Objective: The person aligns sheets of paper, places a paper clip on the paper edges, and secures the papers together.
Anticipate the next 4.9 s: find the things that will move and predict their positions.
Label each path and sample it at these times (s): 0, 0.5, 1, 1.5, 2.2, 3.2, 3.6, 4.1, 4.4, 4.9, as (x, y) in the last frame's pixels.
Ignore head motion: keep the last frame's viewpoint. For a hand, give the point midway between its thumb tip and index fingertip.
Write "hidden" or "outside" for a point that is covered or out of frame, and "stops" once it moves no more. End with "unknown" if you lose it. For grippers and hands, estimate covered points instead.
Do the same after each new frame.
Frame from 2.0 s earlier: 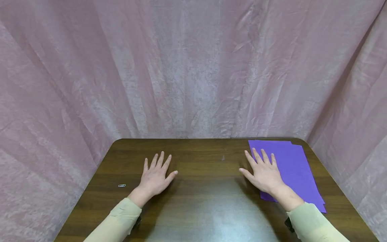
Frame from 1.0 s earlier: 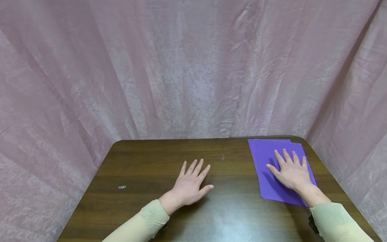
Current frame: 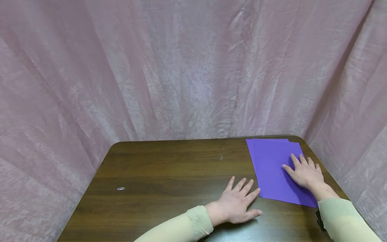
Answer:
stack of purple paper sheets: (281, 168) (281, 168) (281, 168) (281, 168) (273, 170) (252, 172) (241, 173) (238, 174) (237, 174) (230, 175)
left hand: (259, 199) (272, 202) (272, 202) (271, 202) (263, 205) (235, 206) (223, 207) (232, 203) (231, 203) (223, 206)
right hand: (286, 159) (287, 160) (286, 162) (286, 162) (278, 164) (260, 165) (250, 166) (248, 166) (250, 165) (244, 167)

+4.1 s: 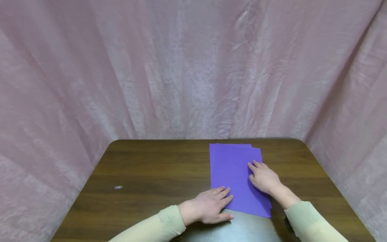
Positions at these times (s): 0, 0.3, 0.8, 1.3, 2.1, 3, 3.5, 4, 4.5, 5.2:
stack of purple paper sheets: (238, 176) (236, 176) (229, 177) (217, 181) (213, 186) stops
left hand: (231, 205) (229, 206) (222, 208) (209, 212) (205, 212) (177, 171) (174, 174) (175, 176) stops
right hand: (248, 169) (250, 167) (244, 169) (233, 173) (229, 176) (244, 171) (248, 175) (249, 179) (247, 181) (246, 180)

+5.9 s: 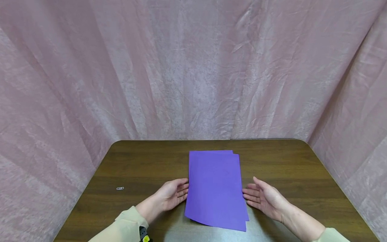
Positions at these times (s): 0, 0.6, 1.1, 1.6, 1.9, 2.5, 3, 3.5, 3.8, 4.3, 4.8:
stack of purple paper sheets: (215, 187) (215, 184) (216, 184) (219, 190) (218, 190) (218, 181) (218, 172) (217, 164) (217, 159) (219, 150) (218, 146)
left hand: (186, 180) (197, 184) (196, 185) (199, 187) (197, 183) (198, 177) (197, 171) (196, 165) (196, 159) (197, 154) (196, 151)
right hand: (248, 182) (247, 181) (238, 185) (234, 188) (233, 188) (233, 179) (233, 171) (234, 164) (233, 159) (234, 153) (235, 151)

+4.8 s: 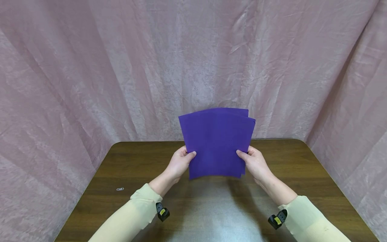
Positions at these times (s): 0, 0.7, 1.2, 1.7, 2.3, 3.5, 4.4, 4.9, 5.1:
left hand: (195, 151) (196, 152) (196, 153) (197, 153) (197, 154) (195, 148) (197, 142) (197, 138) (197, 138)
right hand: (233, 150) (234, 151) (233, 151) (233, 152) (232, 154) (232, 157) (235, 143) (237, 134) (239, 125)

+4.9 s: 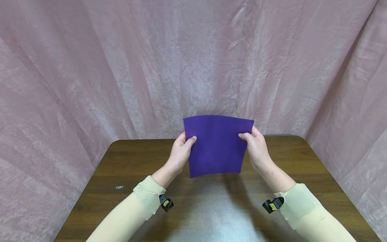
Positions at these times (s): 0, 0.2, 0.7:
right hand: (236, 131) (238, 122) (211, 120)

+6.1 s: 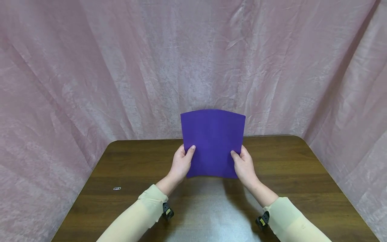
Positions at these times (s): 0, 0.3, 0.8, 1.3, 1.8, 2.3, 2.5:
stack of purple paper sheets: (213, 145) (213, 146) (213, 151) (214, 156) (214, 161) (214, 166) (214, 168)
left hand: (194, 146) (194, 146) (195, 150) (195, 155) (195, 160) (195, 164) (195, 166)
right hand: (229, 147) (229, 149) (230, 151) (230, 157) (229, 161) (228, 168) (228, 170)

